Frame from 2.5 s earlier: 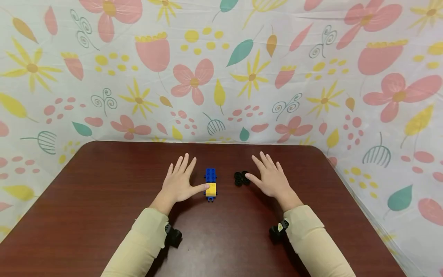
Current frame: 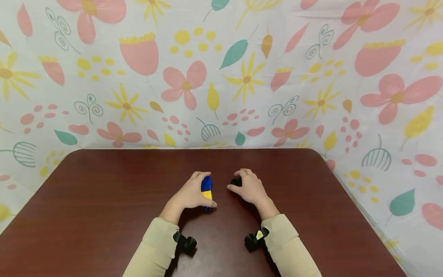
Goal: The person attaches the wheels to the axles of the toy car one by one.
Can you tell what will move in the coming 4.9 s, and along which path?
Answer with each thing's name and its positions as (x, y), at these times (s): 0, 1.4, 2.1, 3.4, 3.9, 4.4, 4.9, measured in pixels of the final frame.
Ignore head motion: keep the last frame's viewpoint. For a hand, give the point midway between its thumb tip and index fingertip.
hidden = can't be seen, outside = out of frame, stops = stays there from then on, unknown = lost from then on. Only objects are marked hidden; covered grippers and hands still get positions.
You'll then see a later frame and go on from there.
blue and yellow toy car: (207, 191) (209, 188) (211, 189) (212, 185) stops
black toy wheel: (235, 182) (235, 182) (237, 176) (232, 176) (226, 178) (220, 180) (218, 184)
right hand: (239, 180) (239, 182) (242, 174) (239, 175) (235, 179) (229, 181) (225, 184)

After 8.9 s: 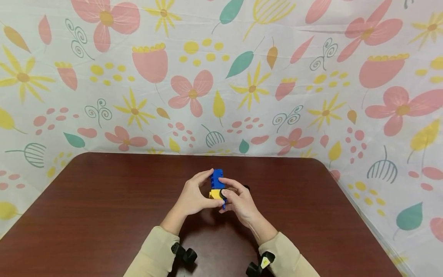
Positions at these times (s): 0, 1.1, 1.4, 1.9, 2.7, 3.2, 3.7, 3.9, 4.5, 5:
black toy wheel: hidden (239, 199) (239, 199) (239, 199) (240, 198) (240, 198) (240, 196) (242, 193) (244, 187) (244, 184)
right hand: (227, 185) (245, 182) (246, 187) (247, 191) (244, 195) (245, 198) (245, 195) (246, 193) (249, 186) (250, 184)

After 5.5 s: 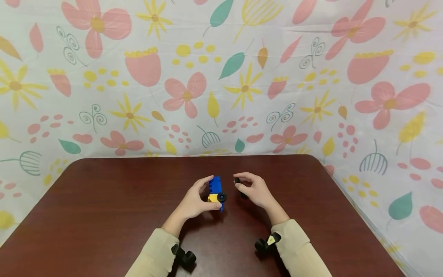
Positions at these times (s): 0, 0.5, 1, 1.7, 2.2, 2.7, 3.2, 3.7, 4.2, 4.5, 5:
blue and yellow toy car: (216, 192) (216, 193) (217, 194) (220, 195) (220, 195) stops
black toy wheel: (221, 197) (222, 198) (224, 199) (225, 201) (226, 201) (228, 202) stops
black toy wheel: (237, 182) (236, 181) (232, 179) (227, 179) (225, 180) (226, 181) stops
right hand: (242, 180) (242, 182) (237, 178) (234, 179) (229, 180) stops

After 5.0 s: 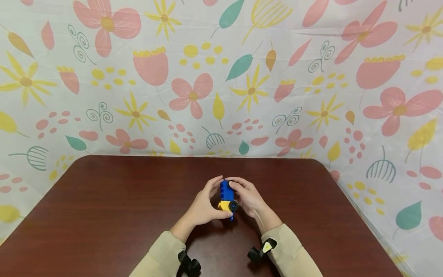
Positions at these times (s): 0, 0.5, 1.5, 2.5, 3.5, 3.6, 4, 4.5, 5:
blue and yellow toy car: (227, 199) (227, 197) (226, 194) (225, 190) (226, 191) (226, 190) (225, 187) (222, 187) (218, 192)
black toy wheel: (231, 185) (231, 183) (233, 183) (230, 192) (231, 198) (231, 198) hidden hidden hidden
left hand: (233, 193) (234, 193) (234, 192) (230, 188) (232, 190) (232, 189) (230, 185) (227, 185) (225, 189)
right hand: (234, 180) (238, 176) (239, 179) (238, 177) (235, 184) (235, 183) (237, 179) (233, 183) (243, 183)

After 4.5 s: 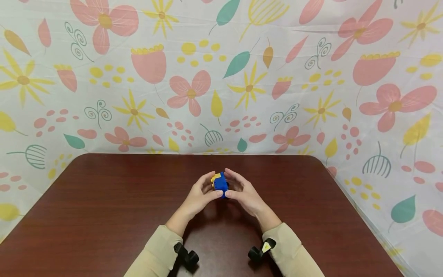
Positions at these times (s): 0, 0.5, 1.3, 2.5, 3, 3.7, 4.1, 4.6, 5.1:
blue and yellow toy car: (220, 184) (217, 189) (219, 192) (219, 192) (219, 192) (221, 192) (222, 192) (225, 193) (226, 194)
black toy wheel: hidden hidden (246, 186) (244, 185) (245, 184) (245, 181) (244, 178) (241, 178) (235, 177)
left hand: (225, 181) (223, 186) (226, 190) (226, 189) (226, 189) (227, 189) (229, 189) (231, 190) (232, 191)
right hand: (232, 180) (241, 179) (250, 181) (249, 184) (249, 182) (251, 179) (249, 175) (247, 176) (243, 178)

